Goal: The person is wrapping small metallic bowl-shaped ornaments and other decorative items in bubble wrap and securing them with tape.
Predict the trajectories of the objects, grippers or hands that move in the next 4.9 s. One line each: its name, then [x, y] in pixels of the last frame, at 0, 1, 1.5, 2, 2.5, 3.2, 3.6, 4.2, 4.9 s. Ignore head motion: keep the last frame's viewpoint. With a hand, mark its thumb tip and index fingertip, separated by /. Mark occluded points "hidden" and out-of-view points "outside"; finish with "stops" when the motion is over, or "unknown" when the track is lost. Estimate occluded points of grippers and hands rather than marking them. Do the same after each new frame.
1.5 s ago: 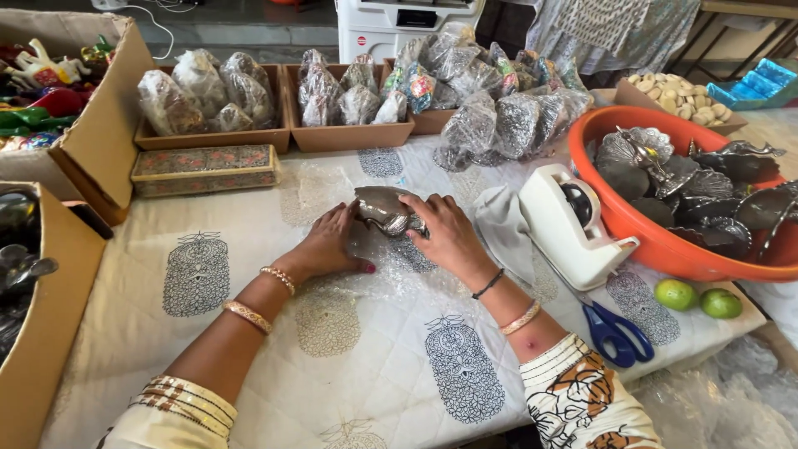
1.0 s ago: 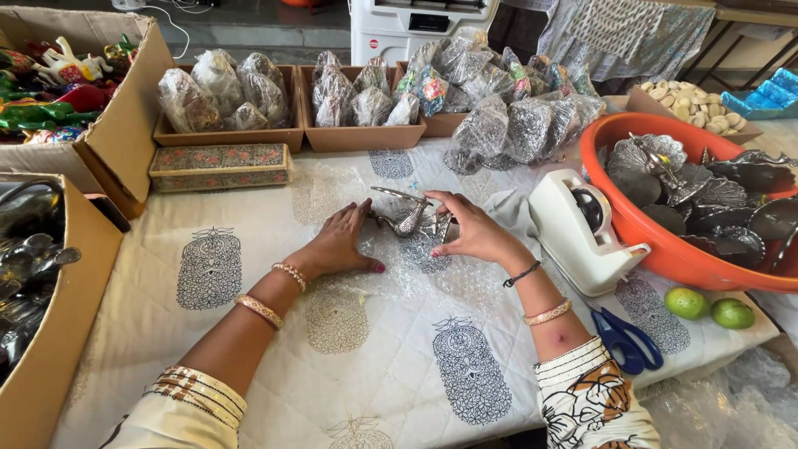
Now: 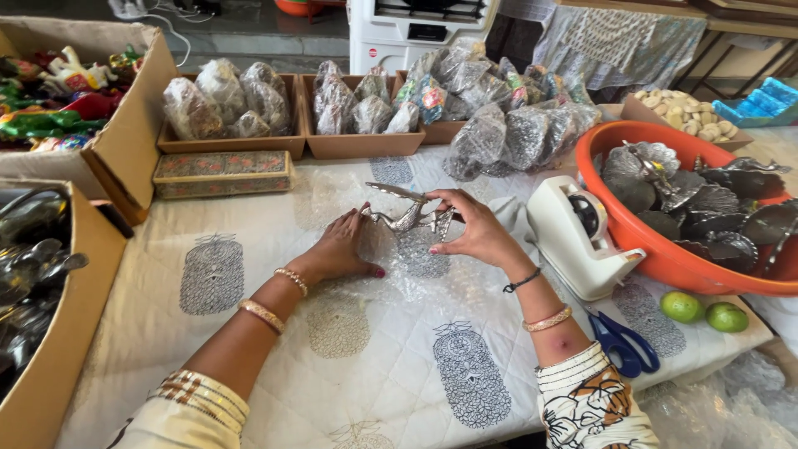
silver peacock-shaped bowl ornament: [409, 211] [411, 221] [404, 225] [393, 216] [390, 217] stops
clear bubble wrap sheet: [408, 262] [408, 262] [408, 262] [402, 256] [398, 254] [372, 272] [380, 266] [377, 264] [374, 270]
left hand: [384, 277]/[363, 203] [380, 260]/[372, 207] [345, 210]/[313, 163] [338, 196]/[317, 178] [368, 164]/[358, 161] [374, 160]/[374, 166] [387, 210]/[388, 196] [363, 172]/[374, 169] [354, 162]/[351, 158]
right hand: [432, 254]/[428, 195] [432, 263]/[419, 206] [426, 263]/[413, 208] [437, 266]/[414, 214] [436, 270]/[411, 220] stops

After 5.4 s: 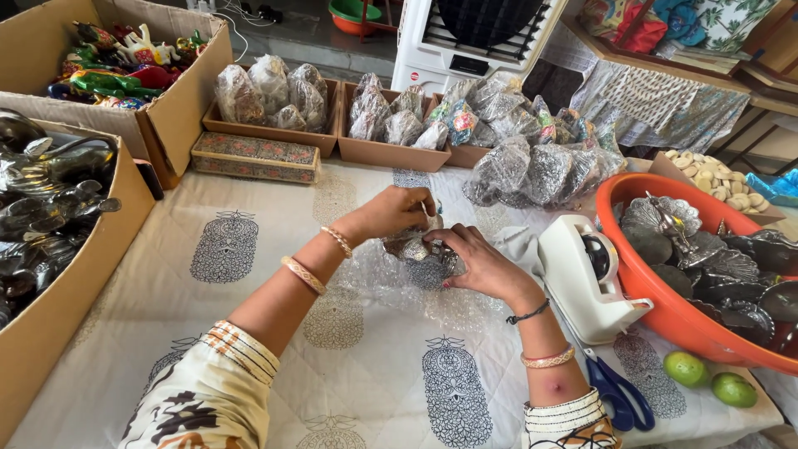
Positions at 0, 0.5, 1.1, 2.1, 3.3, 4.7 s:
silver peacock-shaped bowl ornament: [415, 243] [416, 239] [410, 234] [419, 257] [417, 264] [428, 258]
left hand: [426, 220]/[428, 212] [417, 218]/[421, 200] [430, 188]/[417, 187] [421, 225]/[422, 214] [424, 228]/[426, 210] [423, 231]/[429, 203]
right hand: [447, 291]/[430, 235] [431, 254]/[427, 221] [427, 256]/[427, 230] [436, 240]/[450, 239] [437, 247]/[445, 237] [452, 206]/[443, 200]

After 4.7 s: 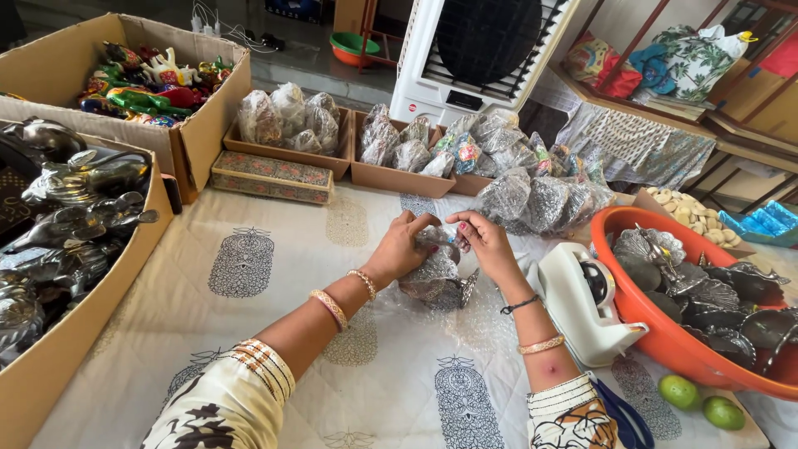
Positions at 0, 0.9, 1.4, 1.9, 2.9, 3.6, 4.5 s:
left hand: [431, 251]/[437, 224] [433, 248]/[434, 232] [434, 251]/[438, 242] [431, 259]/[447, 246] [433, 264]/[451, 246] [432, 265]/[456, 244] [434, 265]/[448, 254]
right hand: [459, 228]/[450, 222] [445, 252]/[444, 240] [448, 249]/[450, 236] [453, 253]/[460, 236] [470, 247]/[471, 243] [459, 269]/[464, 264] [448, 242]/[449, 241]

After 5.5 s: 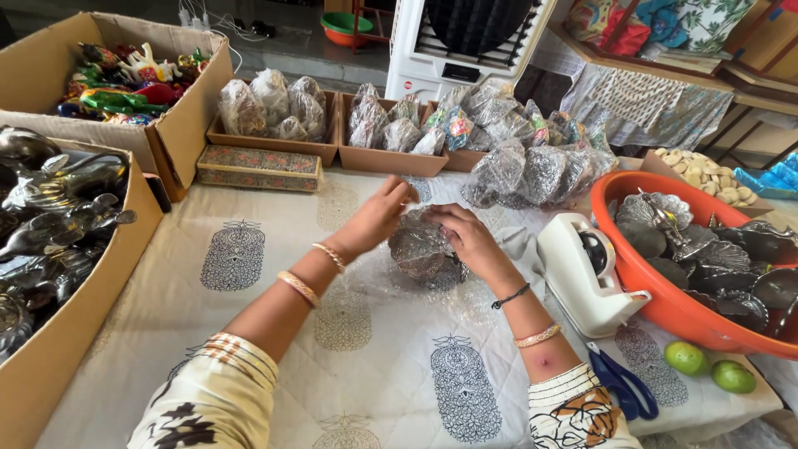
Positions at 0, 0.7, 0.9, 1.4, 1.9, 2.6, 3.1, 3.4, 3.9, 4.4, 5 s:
left hand: [401, 210]/[415, 200] [371, 276]/[378, 267] [373, 277]/[381, 263] [418, 249]/[428, 243] [430, 246]/[434, 232] [431, 247]/[432, 225] [430, 252]/[433, 211] [434, 244]/[430, 211] [418, 244]/[420, 215] [431, 236]/[427, 207] [431, 235]/[439, 220]
right hand: [442, 232]/[426, 215] [446, 235]/[424, 218] [448, 236]/[425, 219] [451, 239]/[425, 223] [450, 238]/[437, 223] [446, 235]/[442, 224] [424, 256]/[426, 230] [424, 257]/[429, 228] [425, 249]/[429, 226] [435, 235]/[439, 212] [425, 284]/[431, 253]

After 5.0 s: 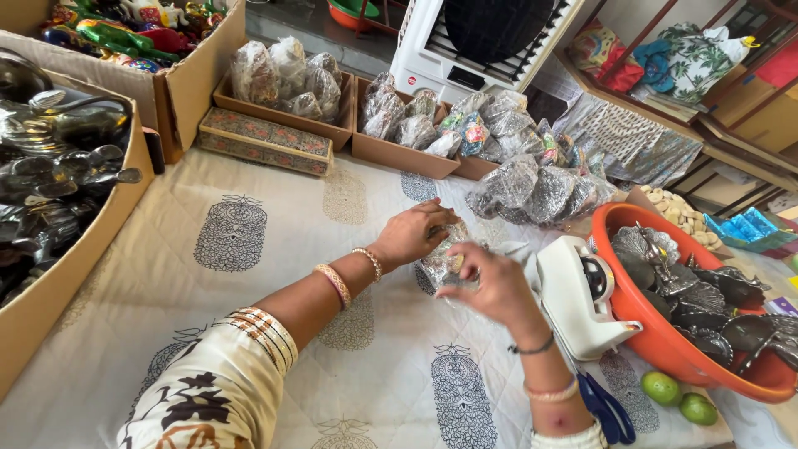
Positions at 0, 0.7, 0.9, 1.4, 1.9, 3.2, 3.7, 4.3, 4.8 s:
silver peacock-shaped bowl ornament: [444, 256] [447, 248] [447, 248] [447, 247] [441, 243] [455, 250] [468, 254] stops
clear bubble wrap sheet: [444, 256] [449, 248] [449, 249] [447, 247] [441, 243] [455, 250] [469, 254] [469, 253] [463, 251]
left hand: [447, 235]/[457, 221] [446, 236]/[457, 221] [447, 237]/[457, 221] [446, 239]/[457, 222] [445, 235]/[445, 207] [445, 258]/[454, 223] [459, 262]/[459, 236] stops
right hand: [442, 284]/[451, 253] [452, 278]/[432, 252] [452, 271]/[445, 263] [443, 258]/[457, 248] [437, 255]/[458, 202] [471, 245]/[482, 213] [479, 296]/[492, 275] [518, 257]/[527, 248] [640, 308]/[643, 309]

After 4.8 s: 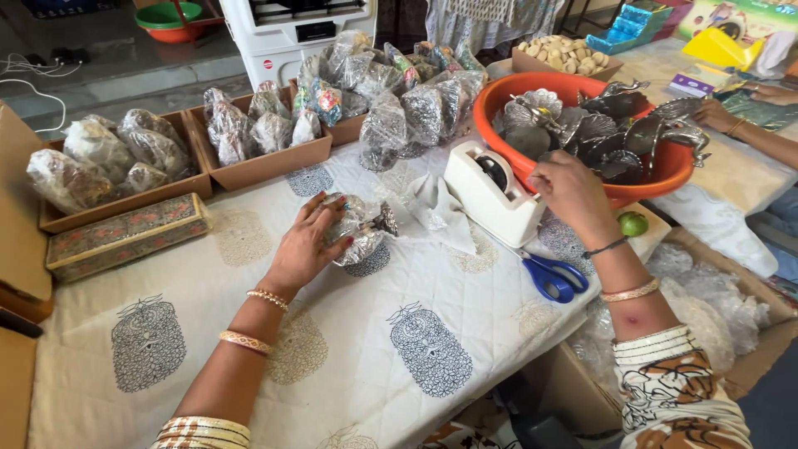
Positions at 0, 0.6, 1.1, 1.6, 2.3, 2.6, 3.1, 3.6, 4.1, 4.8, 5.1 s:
strip of clear tape: hidden [529, 177] [547, 201] [540, 225] [347, 233] [347, 233] [350, 233] hidden hidden hidden hidden
right hand: [531, 179]/[536, 177] [536, 179]/[542, 176] [553, 209]/[557, 200] [545, 227]/[548, 226] [351, 243]/[360, 237] [351, 242]/[361, 235] [355, 245]/[360, 228] [365, 245]/[374, 211] [345, 241]/[354, 220] [351, 224]/[352, 192] [349, 219]/[352, 192]

